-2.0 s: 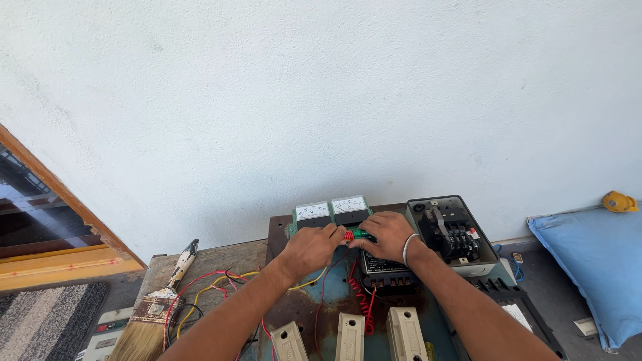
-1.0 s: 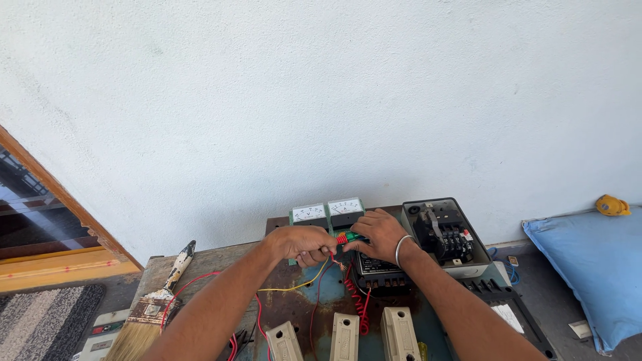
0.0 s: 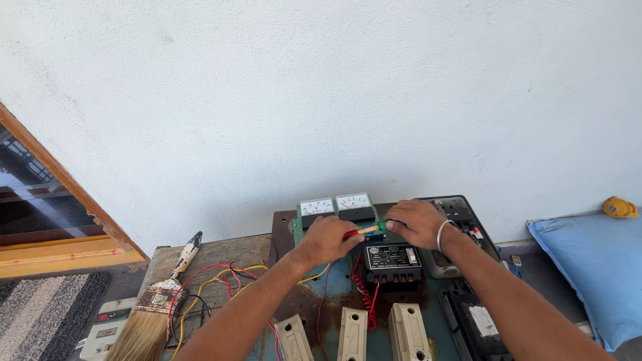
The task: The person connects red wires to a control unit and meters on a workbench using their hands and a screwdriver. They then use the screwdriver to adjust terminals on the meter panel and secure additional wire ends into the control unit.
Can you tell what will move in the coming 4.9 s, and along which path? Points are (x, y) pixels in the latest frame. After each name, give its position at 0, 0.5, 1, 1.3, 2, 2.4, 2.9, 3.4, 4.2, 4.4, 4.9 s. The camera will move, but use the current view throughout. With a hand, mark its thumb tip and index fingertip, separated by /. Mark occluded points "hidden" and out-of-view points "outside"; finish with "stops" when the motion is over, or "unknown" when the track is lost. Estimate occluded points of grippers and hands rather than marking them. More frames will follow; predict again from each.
green-handled screwdriver with yellow shaft: (376, 228) (388, 234) (376, 230) (378, 229) (381, 217) (386, 225) (382, 217) (379, 217) (383, 217) (389, 229) (441, 222)
coiled red wire: (350, 235) (362, 242) (354, 237) (356, 237) (355, 229) (354, 236) (354, 230) (353, 228) (342, 237) (339, 239) (333, 245)
left hand: (363, 238)/(352, 239) (367, 245)/(363, 241) (365, 242)/(357, 242) (362, 241)/(354, 241) (363, 237)/(356, 234) (362, 242)/(359, 233) (354, 239)/(350, 236) (357, 234)/(352, 226) (366, 237)/(359, 228) (357, 236)/(353, 232) (325, 254)/(332, 222)
right hand: (388, 223)/(391, 222) (382, 226)/(418, 238) (384, 232)/(413, 233) (385, 232)/(411, 231) (391, 223)/(396, 207) (393, 221)/(414, 232) (398, 222)/(394, 210) (394, 221)/(394, 213) (402, 221)/(399, 210) (402, 223)/(416, 239) (460, 240)/(462, 252)

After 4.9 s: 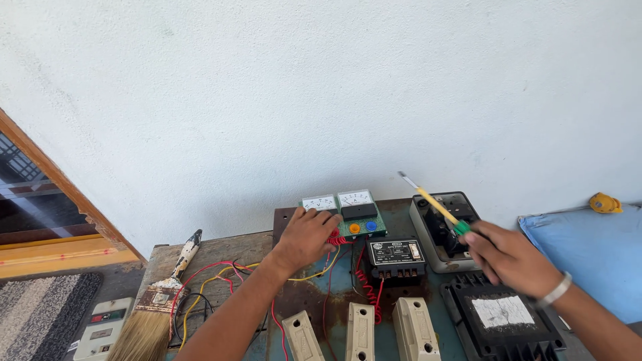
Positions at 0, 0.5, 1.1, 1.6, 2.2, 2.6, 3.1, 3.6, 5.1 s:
green-handled screwdriver with yellow shaft: (450, 218) hidden hidden outside hidden hidden hidden hidden hidden
coiled red wire: (338, 241) (357, 261) (358, 248) (366, 257) (364, 258) (366, 259) (365, 263) (363, 258) (367, 269)
left hand: (331, 250)/(338, 218) (342, 269)/(343, 254) (353, 250)/(348, 247) (367, 259)/(371, 250) (369, 243)/(371, 239) (352, 245)/(359, 233) (346, 263)/(357, 255) (343, 257)/(345, 258) (367, 259)/(367, 261)
right hand: (466, 236)/(467, 247) outside outside (422, 276)/(417, 260) (365, 257)/(368, 257) (368, 262)/(371, 259) (367, 267)/(369, 266) (365, 264)/(367, 268) (380, 258)/(376, 233)

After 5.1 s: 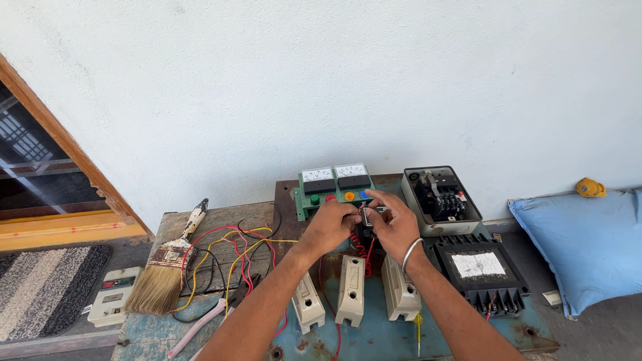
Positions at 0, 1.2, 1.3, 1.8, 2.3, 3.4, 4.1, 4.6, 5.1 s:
left hand: (358, 218)/(358, 221) (344, 198)/(347, 188) (321, 186)/(344, 190) (345, 212)/(345, 216) (363, 224)/(361, 221) (356, 226)/(360, 222) (357, 226)/(358, 222) (360, 222)/(356, 220) (360, 218)/(358, 219)
right hand: (368, 214)/(366, 193) (374, 215)/(374, 220) (374, 217)/(374, 220) (374, 219)/(374, 222) (379, 216)/(373, 222) (372, 218)/(374, 223) (375, 225)/(377, 219) (380, 220)/(378, 201) (375, 217)/(376, 205)

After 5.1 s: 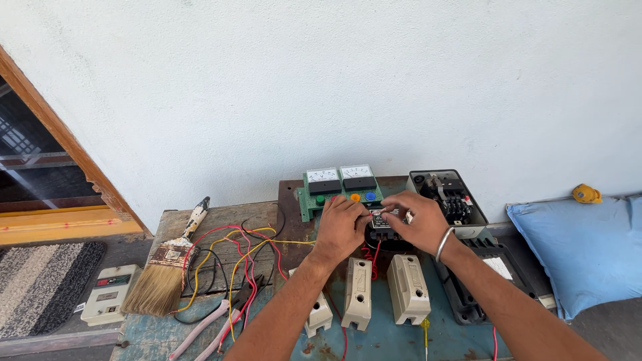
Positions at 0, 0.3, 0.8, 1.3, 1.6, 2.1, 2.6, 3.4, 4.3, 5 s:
right hand: (384, 217)/(385, 205) (383, 211)/(380, 213) (381, 210)/(379, 212) (376, 208)/(378, 203) (384, 207)/(377, 194) (377, 214)/(373, 201) (377, 220)/(374, 207) (381, 217)/(381, 204) (378, 215)/(382, 215) (377, 218)/(376, 208)

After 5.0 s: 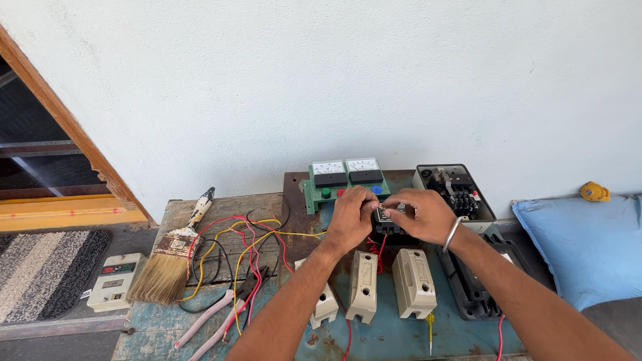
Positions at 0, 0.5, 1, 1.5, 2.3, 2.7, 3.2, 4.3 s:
left hand: (374, 202)/(375, 205) (375, 201)/(376, 202) (374, 201)/(375, 203) (373, 201)/(373, 203) (375, 201)/(376, 202) (382, 210)/(383, 204) (380, 213)/(382, 197) (378, 207)/(370, 204)
right hand: (387, 214)/(385, 204) (385, 203)/(383, 213) (387, 200)/(385, 211) (382, 211)/(387, 204) (386, 204)/(386, 204) (392, 204)/(392, 210) (395, 203)/(393, 211) outside

